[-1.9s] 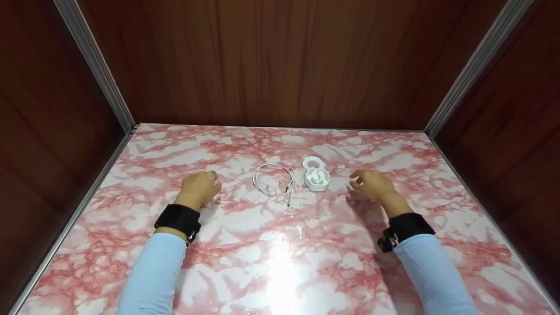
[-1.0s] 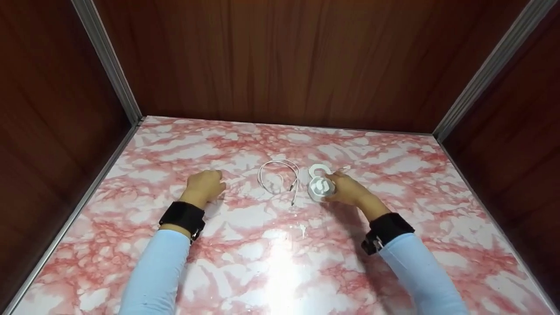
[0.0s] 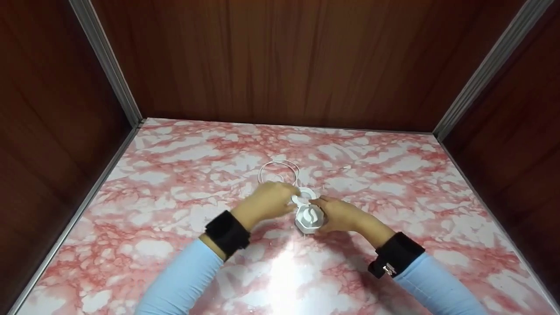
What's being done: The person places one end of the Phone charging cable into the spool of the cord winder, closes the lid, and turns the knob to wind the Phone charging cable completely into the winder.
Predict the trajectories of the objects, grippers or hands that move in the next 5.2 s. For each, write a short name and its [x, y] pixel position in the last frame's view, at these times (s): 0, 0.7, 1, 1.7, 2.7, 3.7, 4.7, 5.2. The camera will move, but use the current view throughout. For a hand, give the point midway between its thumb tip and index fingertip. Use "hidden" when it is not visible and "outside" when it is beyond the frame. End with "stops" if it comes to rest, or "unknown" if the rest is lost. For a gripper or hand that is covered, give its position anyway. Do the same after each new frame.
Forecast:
white phone charging cable: [279, 162] [279, 162] [279, 162] [279, 162] [279, 162] [277, 163] [300, 134] [301, 146]
left hand: [300, 198] [319, 216] [318, 214] [316, 214] [316, 214] [279, 191] [308, 138] [308, 139]
right hand: [317, 214] [317, 217] [317, 216] [316, 217] [317, 216] [317, 216] [305, 164] [305, 162]

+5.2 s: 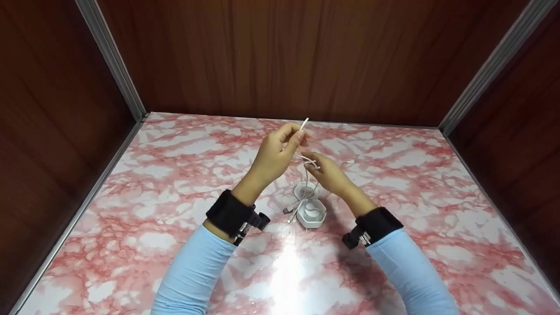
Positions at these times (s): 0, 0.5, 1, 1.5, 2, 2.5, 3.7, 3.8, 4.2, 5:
white phone charging cable: [304, 140] [277, 134] [261, 131] [274, 154] [261, 164] [296, 172] [297, 163] [299, 163] [302, 168] [308, 162]
left hand: [310, 132] [268, 110] [228, 105] [249, 159] [315, 166] [308, 173] [297, 162] [299, 163] [303, 168] [291, 163]
right hand: [307, 156] [328, 152] [343, 148] [344, 153] [322, 167] [327, 169] [330, 154] [319, 158] [310, 169] [346, 155]

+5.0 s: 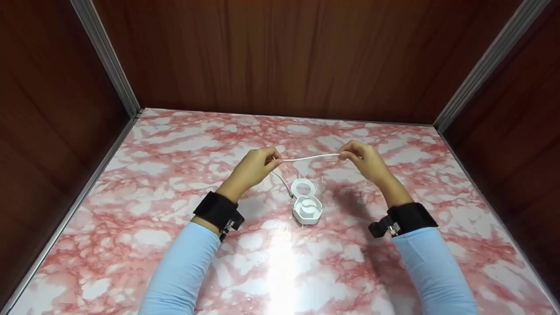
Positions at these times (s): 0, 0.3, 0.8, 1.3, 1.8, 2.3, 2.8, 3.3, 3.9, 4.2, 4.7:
white phone charging cable: [304, 158] [307, 159] [303, 146] [300, 145] [299, 163] [303, 160] [304, 159] [302, 160] [303, 156] [299, 157] [300, 161]
left hand: [287, 160] [286, 160] [276, 156] [290, 158] [298, 163] [287, 159] [278, 155] [275, 154] [277, 151] [288, 153] [294, 160]
right hand: [342, 152] [349, 152] [365, 150] [328, 147] [306, 161] [328, 158] [341, 161] [339, 163] [337, 156] [313, 151] [312, 163]

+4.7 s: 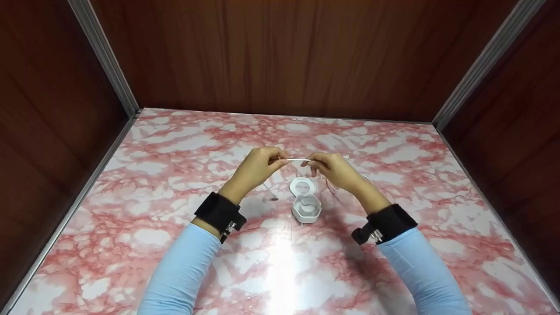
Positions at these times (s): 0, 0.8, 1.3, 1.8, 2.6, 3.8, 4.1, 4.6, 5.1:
white phone charging cable: [298, 159] [303, 157] [300, 161] [295, 176] [304, 196] [304, 197] [310, 198] [309, 200] [338, 185]
left hand: [292, 159] [268, 157] [267, 161] [279, 179] [292, 202] [289, 204] [311, 199] [310, 205] [309, 204]
right hand: [311, 162] [350, 162] [339, 169] [321, 183] [324, 199] [319, 199] [318, 198] [313, 199] [310, 203]

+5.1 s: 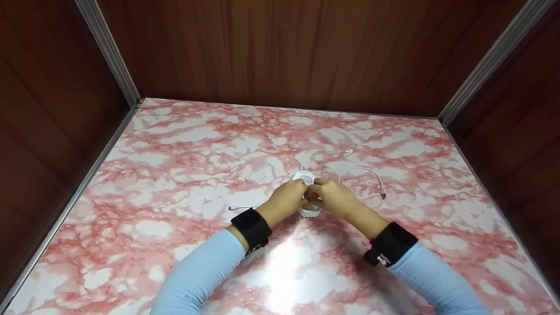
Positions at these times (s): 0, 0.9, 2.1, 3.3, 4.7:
white phone charging cable: [341, 179] [341, 178] [312, 193] [317, 194] [302, 192]
left hand: [312, 198] [311, 197] [311, 200] [312, 200] [299, 194]
right hand: [313, 197] [320, 197] [320, 194] [331, 198] [310, 198]

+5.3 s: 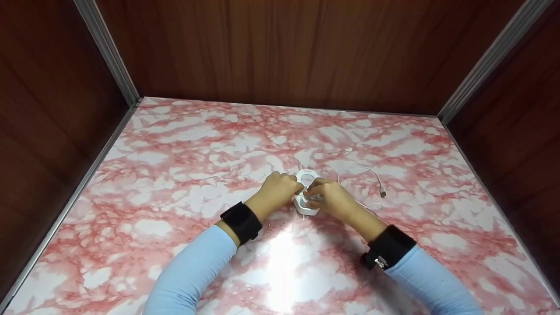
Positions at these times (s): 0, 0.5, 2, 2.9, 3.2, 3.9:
white phone charging cable: [303, 192] [303, 194] [306, 198] [306, 197] [306, 197] [321, 200]
left hand: [299, 191] [299, 196] [290, 196] [311, 168] [308, 154] [325, 191]
right hand: [309, 198] [311, 199] [329, 202] [313, 196] [314, 198] [331, 202]

